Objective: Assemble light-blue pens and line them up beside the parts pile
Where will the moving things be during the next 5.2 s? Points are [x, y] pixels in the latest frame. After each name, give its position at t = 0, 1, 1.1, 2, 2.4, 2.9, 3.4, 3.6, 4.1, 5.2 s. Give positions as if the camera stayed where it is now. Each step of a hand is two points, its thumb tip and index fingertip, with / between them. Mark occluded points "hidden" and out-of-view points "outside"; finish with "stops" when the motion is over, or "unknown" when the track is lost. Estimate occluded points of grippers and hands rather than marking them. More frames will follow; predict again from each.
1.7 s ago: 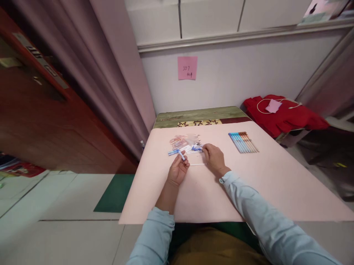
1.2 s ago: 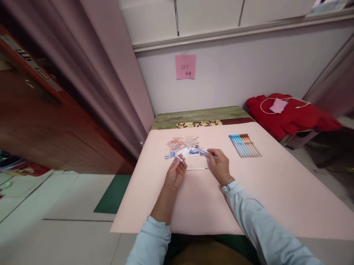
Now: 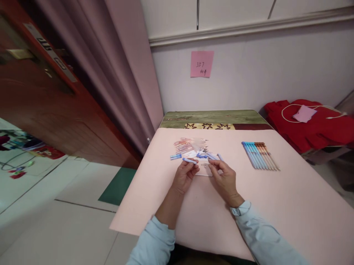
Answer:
light-blue pen upper barrel: [190, 160] [193, 163] [194, 163] [195, 164] [196, 165] [186, 161] [186, 160] [186, 161] [188, 162] [192, 162]
left hand: [193, 163]/[193, 161] [197, 165]/[196, 163] [198, 166]/[197, 163] [200, 168]/[199, 164] [200, 169]/[200, 165] [189, 162]/[189, 161] [186, 160]/[187, 159] [187, 160]/[188, 160] [189, 161]/[191, 161] [197, 164]/[197, 163]
right hand: [211, 165]/[210, 162] [210, 167]/[210, 166] [209, 168]/[209, 166] [207, 169]/[207, 169] [207, 170]/[206, 169] [215, 164]/[214, 164] [206, 164]/[206, 164] [203, 164]/[203, 166] [209, 162]/[208, 163] [206, 166]/[204, 166]

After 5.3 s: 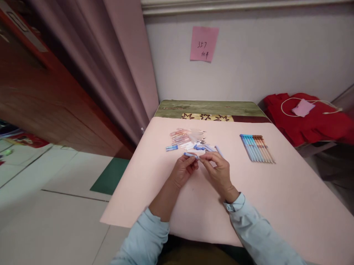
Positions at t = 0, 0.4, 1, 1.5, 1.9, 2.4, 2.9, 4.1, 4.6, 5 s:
light-blue pen upper barrel: [191, 155] [192, 156] [180, 151] [182, 152] [184, 152] [189, 154] [191, 155] [179, 150] [184, 151] [180, 150]
thin white ink refill: [205, 171] [205, 171] [205, 171] [205, 171] [205, 171] hidden hidden [196, 158] [196, 152] [194, 153]
left hand: [196, 157]/[196, 157] [197, 159]/[198, 160] [181, 149]/[181, 151] [184, 151]/[185, 152] [185, 151]/[186, 152] [193, 155]/[193, 157] [197, 158]/[196, 158] [180, 148]/[180, 150] [187, 152]/[188, 151] [182, 151]/[184, 148]
right hand: [203, 159]/[201, 159] [200, 162]/[201, 161] [211, 152]/[210, 153] [206, 155]/[205, 156] [207, 154]/[206, 157] [198, 159]/[198, 161] [200, 159]/[201, 163] [205, 159]/[204, 161] [207, 156]/[206, 158] [212, 153]/[211, 153]

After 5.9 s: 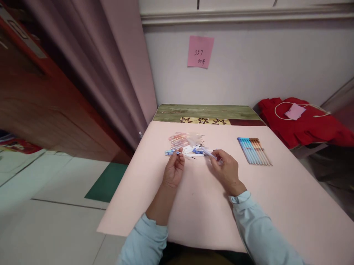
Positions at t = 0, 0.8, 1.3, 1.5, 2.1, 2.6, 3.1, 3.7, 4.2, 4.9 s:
light-blue pen upper barrel: [175, 152] [176, 153] [181, 154] [180, 154] [180, 154] [182, 155] stops
pale blue pen lower barrel: [210, 155] [200, 161] [195, 161] [199, 159] [200, 160] [200, 161] [200, 161] [198, 163] stops
left hand: [176, 153]/[178, 151] [175, 153]/[177, 150] [184, 156]/[186, 154] [182, 155]/[184, 153] [184, 154]/[186, 153] [187, 156]/[187, 155] [189, 156]/[189, 155] [191, 157]/[192, 157] [189, 156]/[190, 156] [192, 158]/[193, 158]
right hand: [212, 158]/[213, 157] [207, 165]/[206, 166] [199, 166]/[200, 165] [202, 164]/[202, 163] [204, 164]/[203, 161] [204, 164]/[203, 161] [203, 163]/[204, 162] [204, 162]/[204, 170] [203, 162]/[203, 168] [201, 164]/[201, 171]

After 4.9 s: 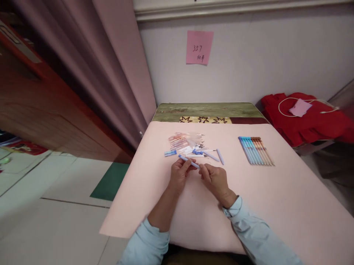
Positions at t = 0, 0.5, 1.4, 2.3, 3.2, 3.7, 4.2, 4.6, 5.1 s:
light-blue pen upper barrel: [184, 158] [188, 159] [210, 150] [205, 164] [205, 169] [236, 137] [239, 140] [236, 141] [236, 141]
pale blue pen lower barrel: [196, 166] [200, 167] [217, 161] [221, 174] [217, 181] [240, 149] [242, 148] [239, 149] [239, 149]
small blue pen cap: [188, 154] [191, 152] [195, 148] [195, 156] [200, 163] [235, 130] [238, 135] stops
left hand: [191, 161]/[192, 161] [197, 162]/[197, 163] [194, 149]/[198, 148] [195, 155]/[194, 153] [201, 161]/[197, 155] [182, 163]/[177, 155] [180, 167]/[176, 158] stops
right hand: [200, 166]/[200, 173] [199, 169]/[200, 169] [219, 163]/[216, 165] [220, 176]/[217, 172] [216, 182]/[213, 179] [241, 153]/[241, 152] [243, 150]/[244, 151] [233, 152]/[232, 154] [244, 152]/[245, 155]

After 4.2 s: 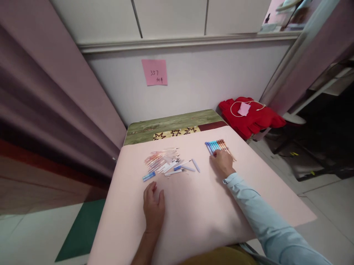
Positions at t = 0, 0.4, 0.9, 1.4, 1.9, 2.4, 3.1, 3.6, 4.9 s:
pale blue pen lower barrel: [212, 155] [209, 156] [209, 156] [210, 155] [213, 158] [215, 163] stops
light-blue pen upper barrel: [149, 177] [149, 177] [149, 177] [149, 177] [149, 177] [149, 181] [151, 183] [158, 186] [159, 188]
left hand: [161, 191]/[156, 183] [161, 192]/[156, 184] [159, 192]/[155, 185] [159, 191]/[156, 185] [159, 193]/[158, 189] [148, 183]/[149, 182] [151, 186]/[154, 182] [159, 187]/[159, 183] [157, 190]/[157, 187]
right hand: [213, 156]/[214, 156] [204, 161]/[205, 163] [213, 158]/[215, 160] [213, 157]/[216, 158] [210, 159]/[215, 159] [205, 173]/[206, 175] [205, 172]/[206, 176] [201, 176]/[203, 179] [186, 175]/[189, 175]

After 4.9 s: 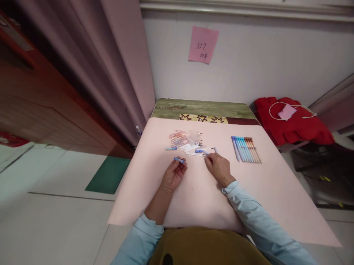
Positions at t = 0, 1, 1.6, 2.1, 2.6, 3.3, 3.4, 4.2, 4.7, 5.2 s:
small white pen insert: hidden [193, 156] [187, 167] hidden hidden hidden hidden hidden hidden hidden
small white pen plunger: hidden hidden hidden hidden [205, 155] [190, 167] [190, 166] [187, 166] hidden hidden
right hand: [206, 158]/[208, 159] [194, 158]/[194, 159] [187, 168]/[189, 169] [198, 163]/[199, 167] [207, 157]/[207, 157] [191, 168]/[193, 171] [191, 167]/[193, 170] [189, 164]/[195, 169] [210, 160]/[208, 158] [203, 160]/[202, 158]

